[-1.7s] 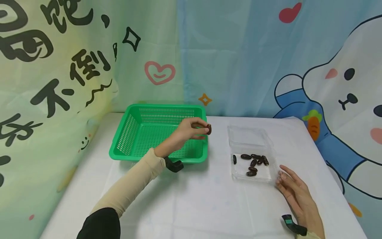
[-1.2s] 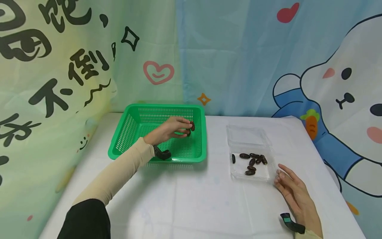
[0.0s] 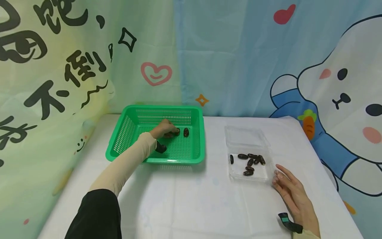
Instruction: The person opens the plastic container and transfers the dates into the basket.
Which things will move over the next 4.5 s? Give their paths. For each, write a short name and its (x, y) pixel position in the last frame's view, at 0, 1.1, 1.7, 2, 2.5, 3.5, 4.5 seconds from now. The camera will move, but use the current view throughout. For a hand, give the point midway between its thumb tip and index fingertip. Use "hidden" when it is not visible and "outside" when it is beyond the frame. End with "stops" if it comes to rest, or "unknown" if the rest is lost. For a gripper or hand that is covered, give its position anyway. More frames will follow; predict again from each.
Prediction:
left hand: (183, 131) (180, 128) (183, 124) (195, 118) (218, 132) (252, 161) (253, 162)

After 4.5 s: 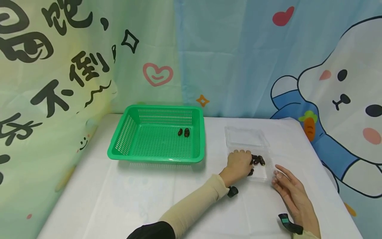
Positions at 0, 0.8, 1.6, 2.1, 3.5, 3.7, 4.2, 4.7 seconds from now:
dark brown date: hidden hidden hidden hidden (231, 140) (223, 135) (204, 129) (183, 126)
left hand: (252, 162) (252, 164) (251, 169) (253, 167) (236, 138) (227, 133) (209, 127) (188, 123)

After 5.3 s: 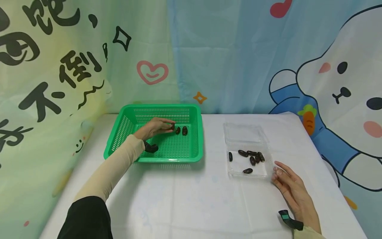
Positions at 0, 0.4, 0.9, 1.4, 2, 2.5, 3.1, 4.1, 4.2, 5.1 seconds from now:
left hand: (178, 124) (177, 126) (176, 127) (179, 128) (179, 128) (176, 123) (174, 114) (224, 138) (228, 141) (249, 164)

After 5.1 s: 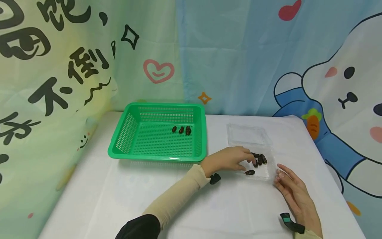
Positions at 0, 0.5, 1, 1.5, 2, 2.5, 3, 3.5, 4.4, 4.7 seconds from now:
dark brown date: (249, 173) (249, 173) (251, 171) (250, 169) (250, 170) (238, 157) (224, 143) (208, 138) (224, 159) (224, 159)
left hand: (253, 166) (254, 170) (255, 172) (254, 167) (254, 169) (249, 156) (226, 142) (213, 139) (209, 136) (216, 145)

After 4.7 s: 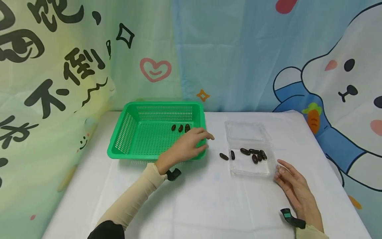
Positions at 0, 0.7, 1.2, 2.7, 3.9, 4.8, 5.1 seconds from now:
dark brown date: (224, 157) (224, 157) hidden (226, 161) (197, 141) (176, 126) (174, 126)
left hand: (215, 143) (229, 152) (233, 153) (229, 159) (201, 141) (182, 123) (179, 123)

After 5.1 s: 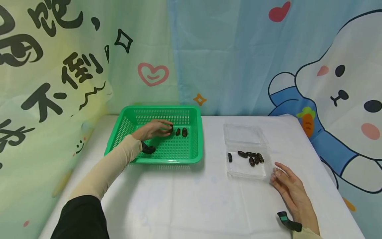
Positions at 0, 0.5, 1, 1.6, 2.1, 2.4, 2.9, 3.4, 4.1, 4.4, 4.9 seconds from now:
dark brown date: (171, 129) (163, 129) stops
left hand: (177, 126) (171, 127) (169, 127) (165, 126) (167, 118) (174, 118) (198, 127) (224, 141) (245, 155) (248, 156) (248, 156)

